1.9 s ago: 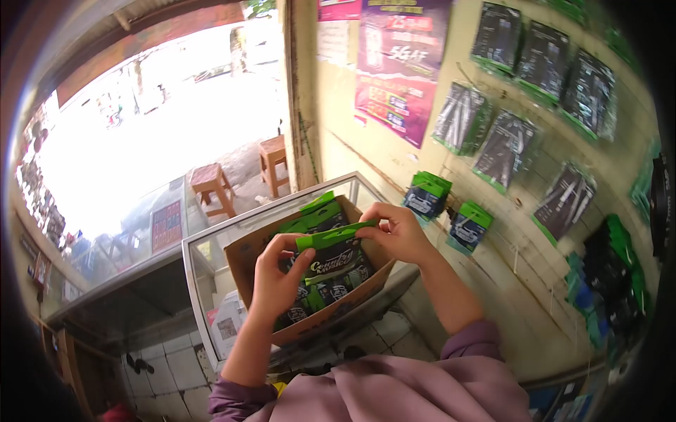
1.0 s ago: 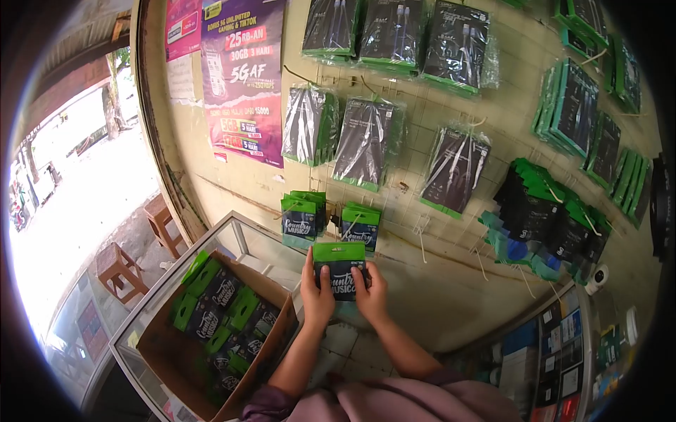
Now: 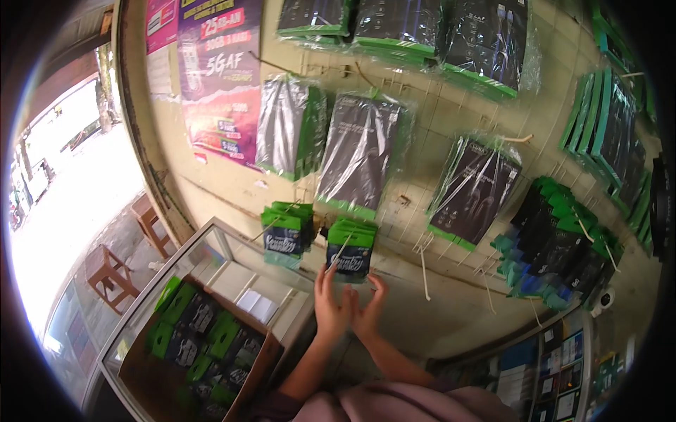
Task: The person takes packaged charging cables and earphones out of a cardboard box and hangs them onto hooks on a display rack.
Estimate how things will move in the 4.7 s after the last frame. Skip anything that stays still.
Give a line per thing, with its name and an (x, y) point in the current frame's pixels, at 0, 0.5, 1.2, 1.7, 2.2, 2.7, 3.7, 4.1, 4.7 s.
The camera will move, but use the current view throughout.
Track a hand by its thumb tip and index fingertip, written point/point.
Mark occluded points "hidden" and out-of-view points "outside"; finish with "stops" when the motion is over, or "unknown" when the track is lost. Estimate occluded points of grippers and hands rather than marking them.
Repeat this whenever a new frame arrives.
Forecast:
green and black Country Music earphone packet: hidden (155, 387) (174, 349) (181, 356) (214, 411) (352, 362) (348, 260) stops
left hand: (345, 288)/(332, 265) (250, 413)/(238, 398) (171, 362)/(150, 350) (167, 366)/(149, 357) (187, 407)/(167, 390) (343, 360)/(326, 342) (338, 267)/(331, 247) (296, 382)/(286, 360) (186, 397)/(177, 382)
right hand: (354, 292)/(371, 277) (269, 364)/(274, 347) (181, 335)/(176, 304) (183, 341)/(175, 323) (212, 385)/(208, 373) (368, 357)/(372, 341) (352, 277)/(359, 255) (288, 352)/(294, 331) (208, 366)/(196, 351)

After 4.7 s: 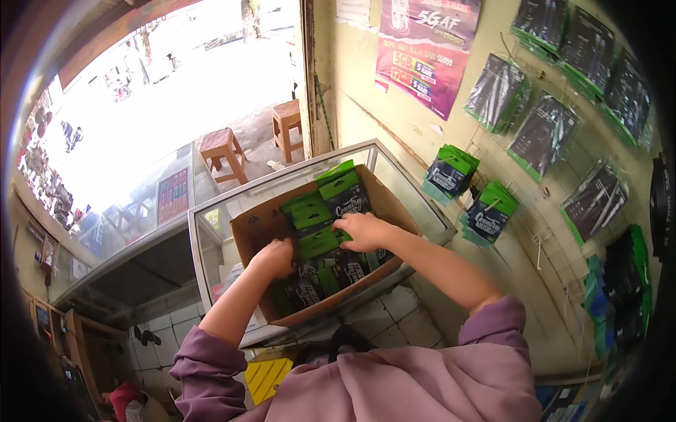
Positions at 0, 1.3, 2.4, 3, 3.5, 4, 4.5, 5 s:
green and black Country Music earphone packet: (322, 254) (401, 265) (513, 285) (523, 256) (525, 249) stops
green and black Country Music earphone packet: hidden hidden hidden hidden (383, 199) (347, 200) (346, 196) (345, 186)
left hand: (293, 267)/(292, 250) (416, 255)/(410, 235) (524, 285)/(521, 254) (524, 259)/(525, 234) (454, 284)/(458, 267) (326, 219)/(316, 204) (330, 201)/(320, 197) (318, 179)/(312, 179)
right hand: (341, 245)/(335, 229) (427, 260)/(432, 246) (533, 288)/(555, 278) (534, 258)/(546, 255) (453, 273)/(464, 263) (367, 193)/(366, 171) (356, 179)/(351, 155) (360, 169)/(362, 158)

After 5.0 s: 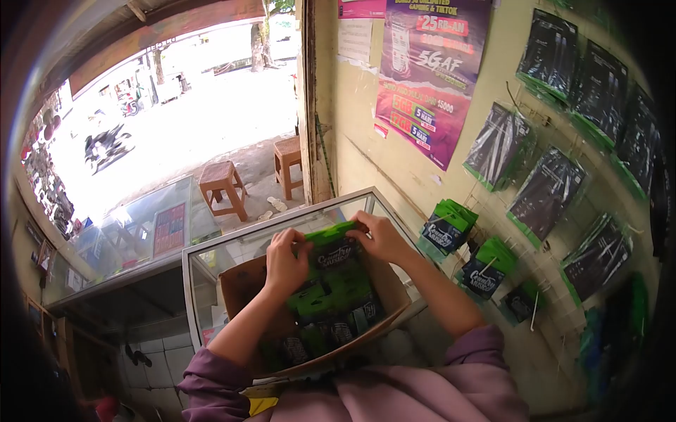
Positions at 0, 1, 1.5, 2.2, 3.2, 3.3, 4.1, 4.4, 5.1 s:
green and black Country Music earphone packet: (334, 251) (493, 368) (511, 330) (521, 304) stops
pair of green and black Country Music earphone packets: hidden hidden hidden hidden (326, 329) (328, 329) (348, 317) (411, 367) (495, 403)
left hand: (306, 245)/(299, 244) (500, 347)/(501, 344) (519, 317)/(527, 306) (445, 351)/(453, 339) (311, 343)/(302, 323) (316, 341)/(310, 323) (325, 315)/(312, 298) (369, 382)/(350, 350) (499, 367)/(503, 358)
right hand: (349, 235)/(352, 223) (525, 367)/(531, 362) (538, 328)/(542, 327) (454, 339)/(466, 330) (345, 322)/(330, 312) (349, 324)/(340, 319) (366, 306)/(348, 280) (453, 358)/(482, 313) (510, 406)/(515, 400)

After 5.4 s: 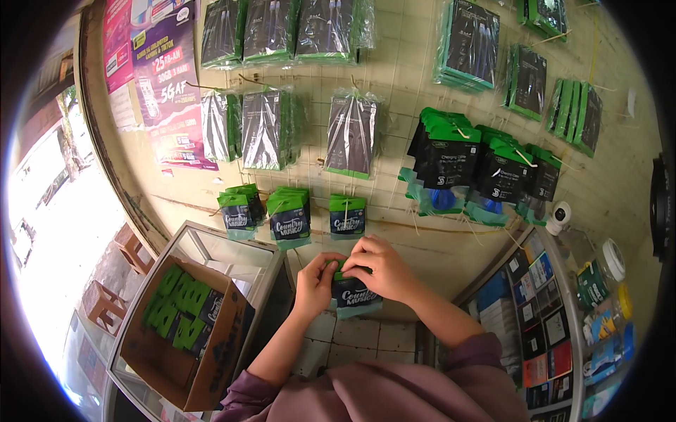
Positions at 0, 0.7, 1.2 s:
pair of green and black Country Music earphone packets: (355, 290) (345, 253) (348, 224)
left hand: (336, 267)/(338, 259) (333, 235)/(324, 222) (341, 222)/(329, 204)
right hand: (346, 274)/(348, 268) (357, 239)/(361, 226) (360, 209)/(362, 206)

